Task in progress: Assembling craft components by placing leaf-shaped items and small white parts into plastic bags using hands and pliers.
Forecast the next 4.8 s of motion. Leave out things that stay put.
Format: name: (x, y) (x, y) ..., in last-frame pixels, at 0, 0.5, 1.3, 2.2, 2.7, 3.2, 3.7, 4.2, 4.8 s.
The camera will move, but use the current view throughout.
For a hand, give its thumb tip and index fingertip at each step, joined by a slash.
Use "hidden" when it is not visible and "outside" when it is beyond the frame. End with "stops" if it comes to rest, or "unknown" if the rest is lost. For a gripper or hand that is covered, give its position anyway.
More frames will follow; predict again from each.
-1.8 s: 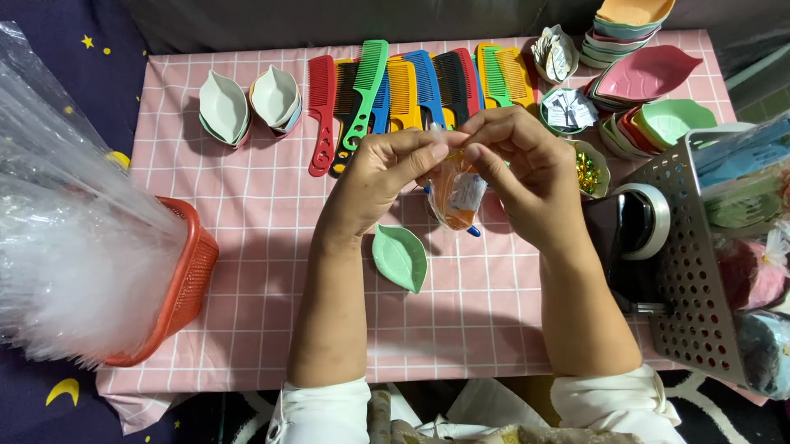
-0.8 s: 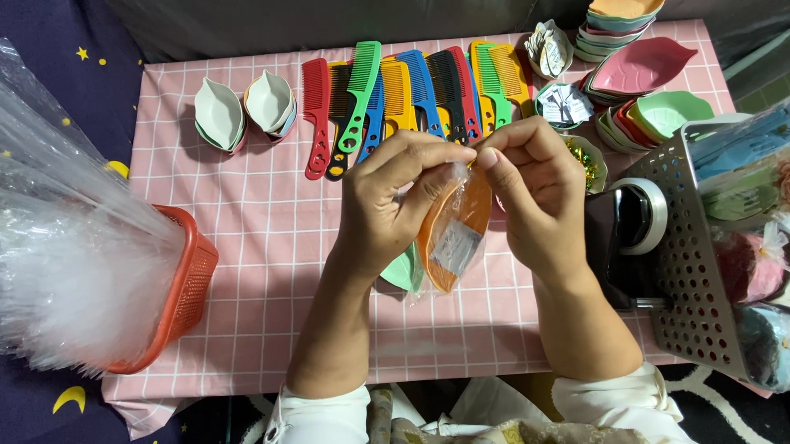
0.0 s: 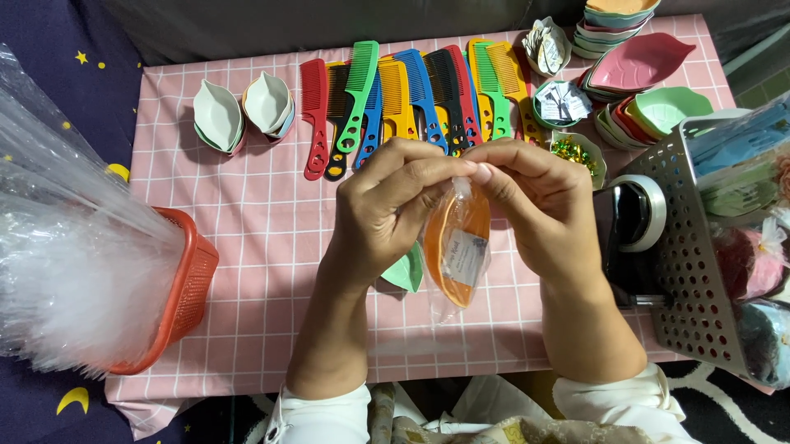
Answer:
orange leaf dish in clear bag: (457, 242) (441, 240) (467, 208) (458, 240) (452, 238) (467, 233) (463, 235) (462, 226) (476, 216)
left hand: (452, 182)/(469, 165) (453, 180)/(419, 184) (453, 209)/(456, 195) (461, 202)/(460, 171) (449, 179)/(452, 167) (462, 175)/(465, 165) (459, 165)/(463, 165) stops
right hand: (477, 171)/(465, 161) (468, 185)/(463, 180) (487, 218)/(489, 219) (477, 187)/(475, 186) (470, 181)/(470, 183) (476, 176)/(476, 178) (470, 174)/(472, 179) (467, 177)/(479, 155) (486, 165)/(471, 163)

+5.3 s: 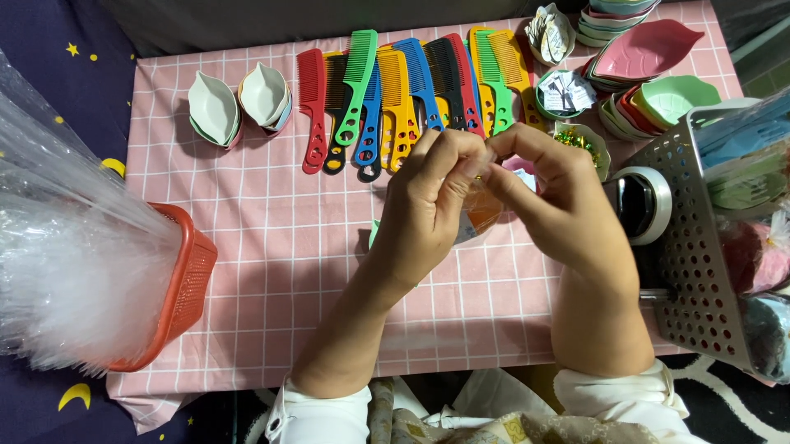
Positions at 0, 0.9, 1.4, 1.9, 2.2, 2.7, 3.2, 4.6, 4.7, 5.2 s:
orange leaf dish in clear bag: (479, 207) (490, 211) (480, 206) (479, 219) (476, 218) (488, 201) (477, 201) (463, 223) (463, 229) (455, 226)
left hand: (472, 157)/(479, 165) (479, 162)/(469, 154) (476, 178)/(471, 155) (486, 170)/(491, 153) (467, 162)/(489, 154) (477, 163)/(486, 156) (470, 160)/(469, 138) (452, 156)/(463, 160) (456, 158)/(466, 158) (453, 150)/(453, 163)
right hand: (480, 168)/(476, 174) (497, 163)/(494, 155) (481, 155)/(489, 160) (485, 148)/(490, 153) (493, 146)/(495, 149) (500, 136)/(501, 141) (491, 148)/(488, 146) (472, 160)/(480, 155) (472, 160)/(480, 151) (463, 165)/(467, 157)

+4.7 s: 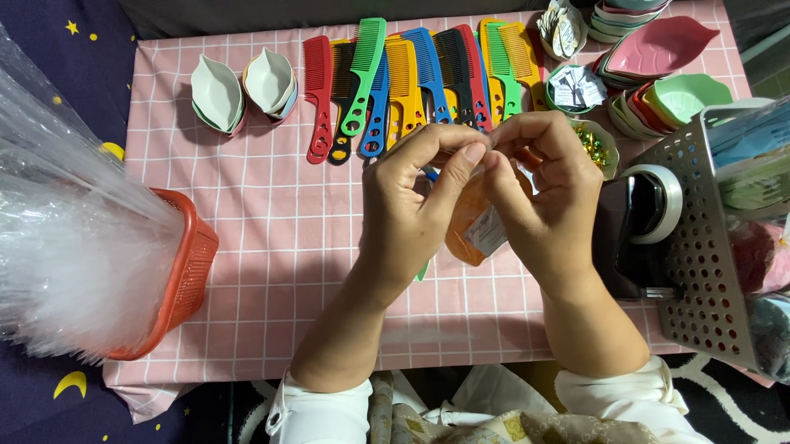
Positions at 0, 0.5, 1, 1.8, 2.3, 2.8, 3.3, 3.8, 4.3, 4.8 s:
orange leaf dish in clear bag: (479, 222) (469, 219) (471, 189) (474, 188) (480, 203) (473, 214) (451, 165) (465, 146) (461, 150) (483, 172)
left hand: (476, 148)/(485, 149) (473, 140)/(471, 154) (443, 128)/(450, 138) (444, 141)/(449, 137) (495, 173)/(475, 126) (485, 176)/(497, 149) (429, 121)/(439, 114) (458, 109)/(451, 103) (447, 114)/(445, 108) (468, 135)/(467, 124)
right hand: (490, 151)/(497, 143) (479, 157)/(484, 149) (447, 175)/(480, 142) (449, 170)/(479, 143) (500, 145)/(495, 144) (492, 150)/(492, 140) (490, 147)/(496, 75) (475, 110)/(471, 123) (467, 115)/(469, 127) (490, 106)/(474, 106)

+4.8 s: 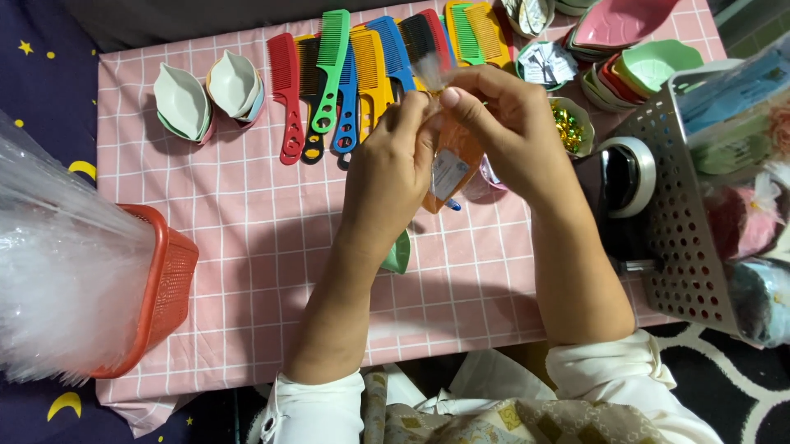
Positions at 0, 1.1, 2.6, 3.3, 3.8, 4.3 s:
orange leaf dish in clear bag: (451, 160) (566, 264) (538, 239) stops
green leaf-shaped dish: (397, 252) (397, 252) (372, 246) (378, 240) (374, 215) (380, 167)
clear plastic bag: hidden hidden hidden (235, 330) (347, 284) (348, 254)
left hand: (430, 125)/(427, 113) (276, 296)/(274, 277) (110, 339)/(111, 346) (122, 358)/(63, 364) (317, 231)/(325, 231) (357, 192)/(363, 192)
right hand: (444, 93)/(431, 94) (570, 222)/(561, 209) (388, 216)/(388, 213) (396, 234)/(413, 226) (395, 190)/(389, 188) (415, 142)/(415, 136)

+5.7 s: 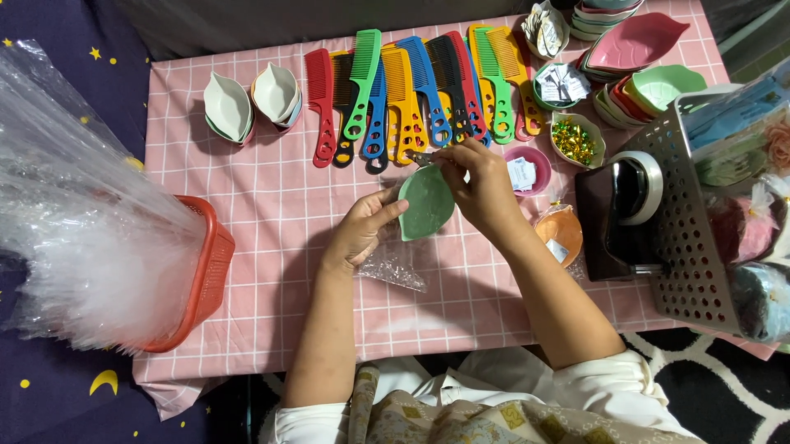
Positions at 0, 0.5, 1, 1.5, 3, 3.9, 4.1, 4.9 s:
green leaf-shaped dish: (425, 202) (408, 217) (417, 211) (410, 214) (412, 215) (414, 216) (415, 218) (421, 224)
clear plastic bag: (397, 247) (397, 239) (408, 227) (404, 227) (409, 226) (410, 227) (411, 228) (412, 233)
small white paper label: hidden hidden hidden hidden (553, 149) (535, 163) (540, 161) (439, 173)
left hand: (408, 200)/(417, 183) (398, 194)/(407, 184) (401, 208)/(408, 200) (395, 206)/(404, 197) (396, 207)/(408, 193) (399, 208)/(410, 194) (401, 208)/(411, 196) (406, 215)/(415, 206)
right hand: (444, 162)/(436, 158) (419, 190)/(417, 177) (423, 168)/(421, 168) (472, 135)/(465, 127) (557, 161)/(549, 149) (539, 162)/(538, 147) (545, 160)/(547, 152) (455, 159)/(440, 157)

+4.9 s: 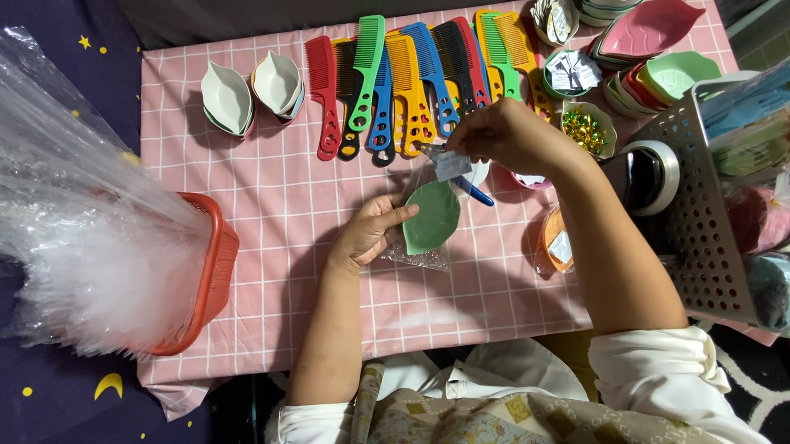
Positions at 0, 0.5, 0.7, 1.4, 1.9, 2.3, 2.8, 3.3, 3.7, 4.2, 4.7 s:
green leaf-shaped dish: (431, 217) (431, 214) (431, 209) (446, 209) (444, 234) (450, 247) (452, 251) (456, 253) (453, 262) (460, 252) (462, 249)
clear plastic bag: (422, 227) (425, 221) (425, 214) (445, 198) (443, 220) (447, 235) (449, 237) (453, 240) (450, 250) (455, 238) (458, 240)
small white paper label: (452, 165) (428, 218) (428, 213) (442, 214) (433, 242) (439, 265) (443, 265) (446, 267) (442, 277) hidden hidden
left hand: (416, 208)/(424, 199) (414, 204)/(420, 191) (415, 196)/(425, 178) (415, 185)/(422, 174) (427, 209)/(413, 182) (410, 214)/(410, 207) (405, 218)/(416, 214) (425, 218)/(434, 217) (419, 221)/(424, 220) (437, 214)/(437, 212) (433, 220)/(435, 214)
right hand: (468, 150)/(452, 149) (438, 163)/(453, 179) (447, 171)/(454, 165) (469, 200)/(470, 188) (468, 204)/(470, 199) (473, 205)/(478, 204) (475, 212)/(475, 211) (476, 222)/(479, 205) (462, 226)/(465, 223) (452, 229)/(466, 224) (450, 223)/(465, 223)

